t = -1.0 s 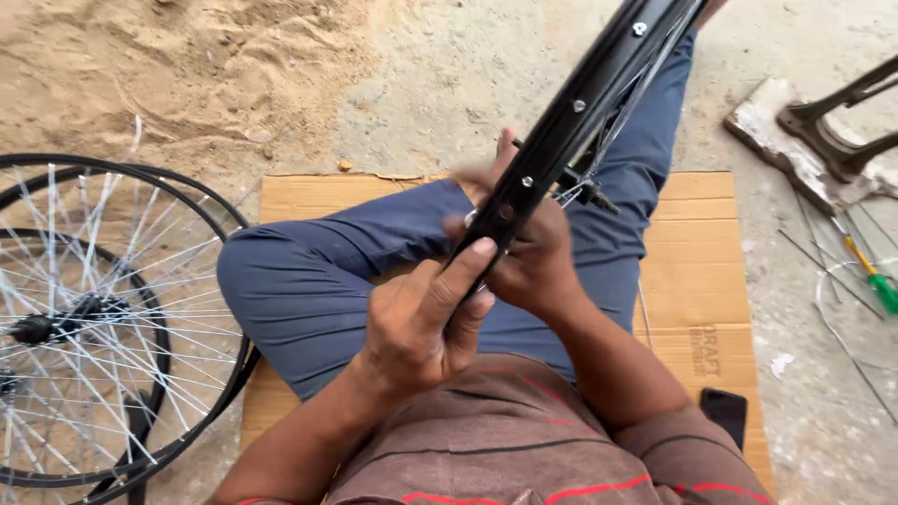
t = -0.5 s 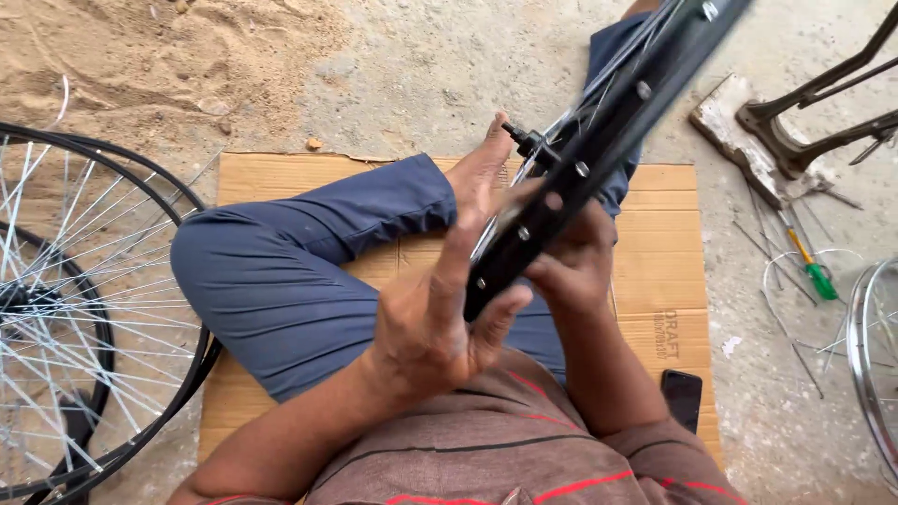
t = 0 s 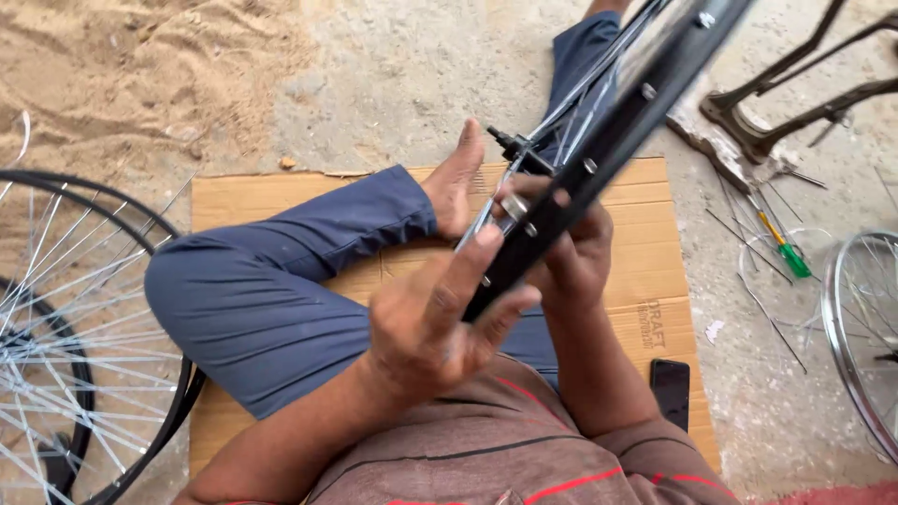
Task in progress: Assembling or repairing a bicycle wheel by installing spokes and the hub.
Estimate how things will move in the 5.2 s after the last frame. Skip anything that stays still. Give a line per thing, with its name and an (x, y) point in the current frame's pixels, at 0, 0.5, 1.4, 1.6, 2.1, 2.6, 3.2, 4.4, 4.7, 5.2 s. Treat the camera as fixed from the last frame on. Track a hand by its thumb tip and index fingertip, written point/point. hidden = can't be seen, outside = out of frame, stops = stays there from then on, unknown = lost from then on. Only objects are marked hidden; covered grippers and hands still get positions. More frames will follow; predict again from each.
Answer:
black-rimmed spoked bicycle wheel: (589, 151) (586, 130) (574, 145) (581, 140) (604, 145) (581, 144) (604, 126) (622, 147) (619, 135) (630, 119)
small round metal spoke wrench: (514, 208) (551, 216) hidden hidden hidden hidden (549, 243) (507, 221) (537, 213) (588, 199)
left hand: (531, 298)/(478, 223) (525, 282)/(531, 220) (520, 280)/(499, 207) (524, 281)/(474, 203) (531, 288)/(497, 212) (521, 282)/(482, 205) (503, 303)/(504, 251) (522, 292)/(531, 237) (519, 291)/(527, 237) (542, 276)/(547, 214)
right hand: (559, 228)/(533, 194) (551, 199)/(535, 187) (517, 223)/(542, 181) (521, 239)/(537, 198) (559, 211)/(545, 185) (553, 224)/(550, 190) (546, 251)/(569, 209) (496, 234)/(512, 178) (495, 239)/(510, 180) (576, 226)/(595, 189)

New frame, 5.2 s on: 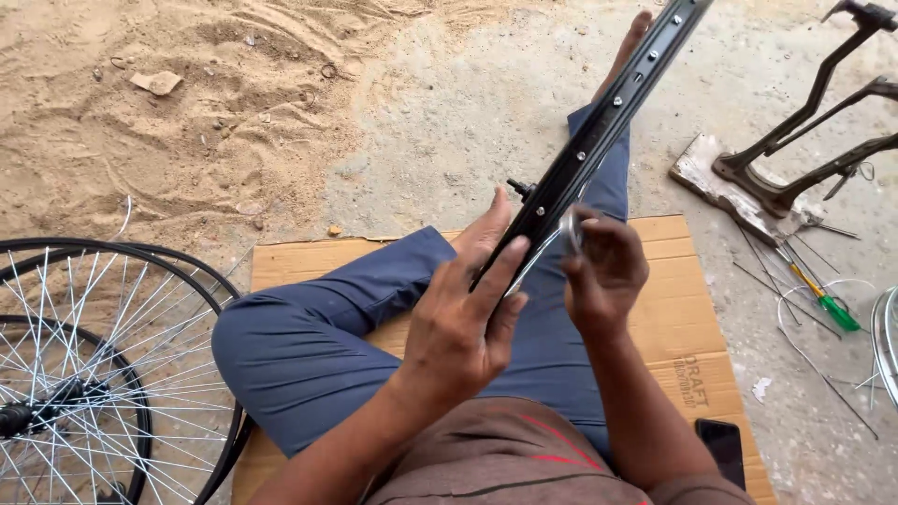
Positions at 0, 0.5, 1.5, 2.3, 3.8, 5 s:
black-rimmed spoked bicycle wheel: (578, 161) (575, 166) (563, 190) (549, 187) (585, 180) (575, 173)
small round metal spoke wrench: (570, 233) (537, 266) hidden hidden (508, 254) hidden
left hand: (523, 297)/(518, 242) (527, 299)/(523, 253) (520, 295)/(514, 248) (524, 293)/(466, 232) (504, 287)/(502, 235) (524, 286)/(522, 234)
right hand: (561, 258)/(576, 224) (528, 262)/(532, 229) (543, 265)/(547, 215) (507, 251)/(526, 215) (523, 256)/(516, 246) (528, 266)/(539, 219)

